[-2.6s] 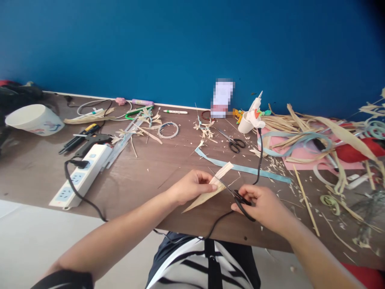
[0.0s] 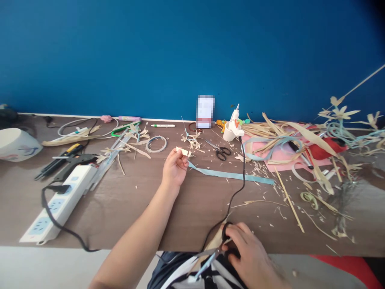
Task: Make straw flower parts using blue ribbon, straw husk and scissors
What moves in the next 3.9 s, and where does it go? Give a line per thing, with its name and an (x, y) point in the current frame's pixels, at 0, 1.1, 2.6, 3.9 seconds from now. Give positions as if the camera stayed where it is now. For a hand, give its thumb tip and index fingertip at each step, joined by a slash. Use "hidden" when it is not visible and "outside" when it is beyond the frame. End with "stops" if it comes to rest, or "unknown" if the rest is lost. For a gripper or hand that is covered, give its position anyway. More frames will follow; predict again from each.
large black-handled scissors: (219, 250) (217, 168) (209, 169) (209, 169)
long tapered straw husk: (214, 242) (205, 158) (196, 160) (196, 160)
small straw husk piece: (183, 152) (201, 162) (208, 168) (210, 169)
left hand: (182, 151)/(179, 153) (203, 160)/(204, 162) (207, 165)/(205, 168) (210, 168)/(207, 167)
right hand: (238, 250)/(223, 239) (217, 172)/(223, 175) (213, 171)/(214, 175) (213, 170)/(212, 169)

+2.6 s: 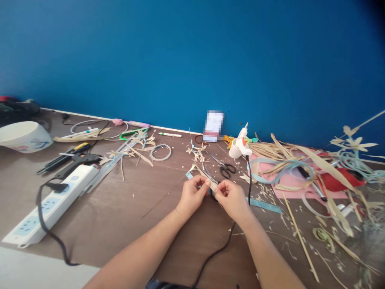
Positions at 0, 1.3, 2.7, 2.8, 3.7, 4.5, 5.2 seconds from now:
large black-handled scissors: (212, 186) (212, 186) (212, 186) (212, 186) (214, 187) (217, 188) (215, 194)
small straw husk piece: (211, 185) (213, 186) (213, 185) (212, 186) (204, 182) (197, 171) (199, 172)
left hand: (211, 182)/(209, 184) (214, 185)/(211, 184) (213, 184)/(211, 186) (214, 185)/(212, 187) (208, 180)/(205, 182) (200, 170)/(199, 173) (201, 170)/(201, 175)
right hand: (216, 189)/(218, 194) (217, 188)/(216, 187) (215, 186)/(215, 192) (215, 186)/(215, 192) (217, 191)/(222, 187) (220, 188)/(222, 197) (214, 198)/(220, 204)

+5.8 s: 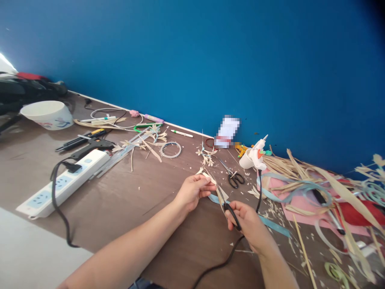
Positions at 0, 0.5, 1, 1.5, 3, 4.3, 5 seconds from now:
large black-handled scissors: (226, 205) (226, 205) (232, 207) (247, 226) (252, 238) (257, 235) (250, 234)
small straw husk piece: (210, 178) (210, 179) (209, 178) (212, 186) (215, 191) (217, 189) (220, 196)
left hand: (211, 177)/(212, 182) (211, 178)/(211, 183) (212, 178)/(210, 181) (214, 183)/(213, 186) (217, 188)/(215, 192) (218, 189)/(218, 193) (222, 198)/(222, 200)
right hand: (223, 210)/(228, 215) (223, 209)/(228, 214) (228, 211)/(234, 216) (245, 232)/(253, 236) (249, 247)/(260, 247) (273, 247)/(259, 254) (261, 241)/(253, 250)

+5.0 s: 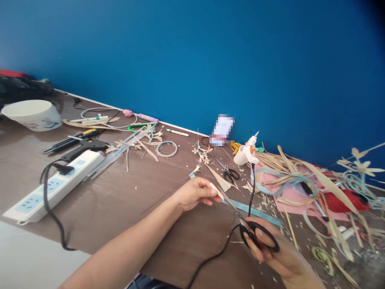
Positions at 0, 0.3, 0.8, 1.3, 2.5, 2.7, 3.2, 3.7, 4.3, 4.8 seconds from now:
large black-handled scissors: (245, 224) (242, 222) (240, 224) (242, 205) (236, 219) (235, 218) (236, 220) (243, 222) (252, 225) (253, 228)
small straw husk piece: (217, 191) (217, 191) (219, 197) (223, 203) (221, 201) (221, 202) (222, 204) (216, 201) (219, 198) (218, 198)
left hand: (219, 193)/(218, 195) (219, 193)/(218, 195) (221, 198)/(219, 202) (227, 203)/(224, 205) (223, 197)/(219, 196) (223, 197)/(220, 198) (223, 198)/(220, 200) (221, 196)/(218, 196) (216, 201)/(217, 201) (215, 201)/(217, 202)
right hand: (255, 230)/(248, 239) (250, 227)/(241, 234) (245, 226)/(240, 236) (229, 208)/(237, 202) (231, 232)/(239, 226) (230, 230)/(240, 226) (231, 229)/(242, 228) (240, 229)/(248, 228) (253, 234)/(262, 236) (252, 237)/(263, 238)

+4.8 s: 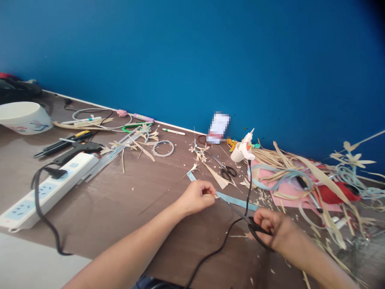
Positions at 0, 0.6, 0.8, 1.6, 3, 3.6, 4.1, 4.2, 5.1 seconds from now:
left hand: (213, 198)/(215, 200) (218, 190)/(215, 191) (218, 190)/(215, 192) (218, 193)/(214, 194) (220, 195)/(215, 196) (223, 203)/(219, 203) (223, 203)/(220, 203) (223, 203)/(220, 203) (224, 205)/(222, 206)

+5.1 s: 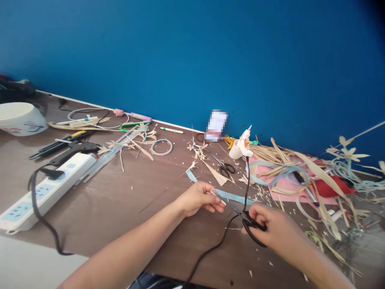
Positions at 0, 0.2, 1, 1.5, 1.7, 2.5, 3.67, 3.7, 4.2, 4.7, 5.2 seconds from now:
large black-handled scissors: (245, 217) (244, 217) (279, 245) (266, 233) (264, 224) stops
small straw husk piece: (216, 195) (216, 195) (212, 184) (217, 185) (217, 183) (218, 188) (214, 181) (212, 181) (211, 191) (214, 195) (227, 202)
thin wooden stick: (282, 205) (282, 205) (282, 205) (282, 205) (282, 205) (282, 205) (282, 205) (282, 205) (282, 205) (313, 237) (265, 214)
left hand: (223, 201)/(221, 202) (222, 202)/(221, 202) (213, 181)/(211, 185) (215, 181)/(217, 187) (215, 181)/(218, 185) (205, 187)/(210, 183) (211, 183)/(214, 184) (212, 184)/(214, 185) (215, 190)/(211, 194) (218, 197)/(215, 198) (229, 207)/(224, 208)
right hand: (247, 227)/(256, 227) (247, 228)/(255, 226) (275, 250)/(286, 258) (274, 248)/(276, 249) (273, 236)/(272, 235) (223, 190)/(218, 199) (218, 183)/(213, 188) (217, 184)/(213, 190) (279, 219)/(278, 218) (309, 245)/(309, 245) (255, 217)/(247, 220)

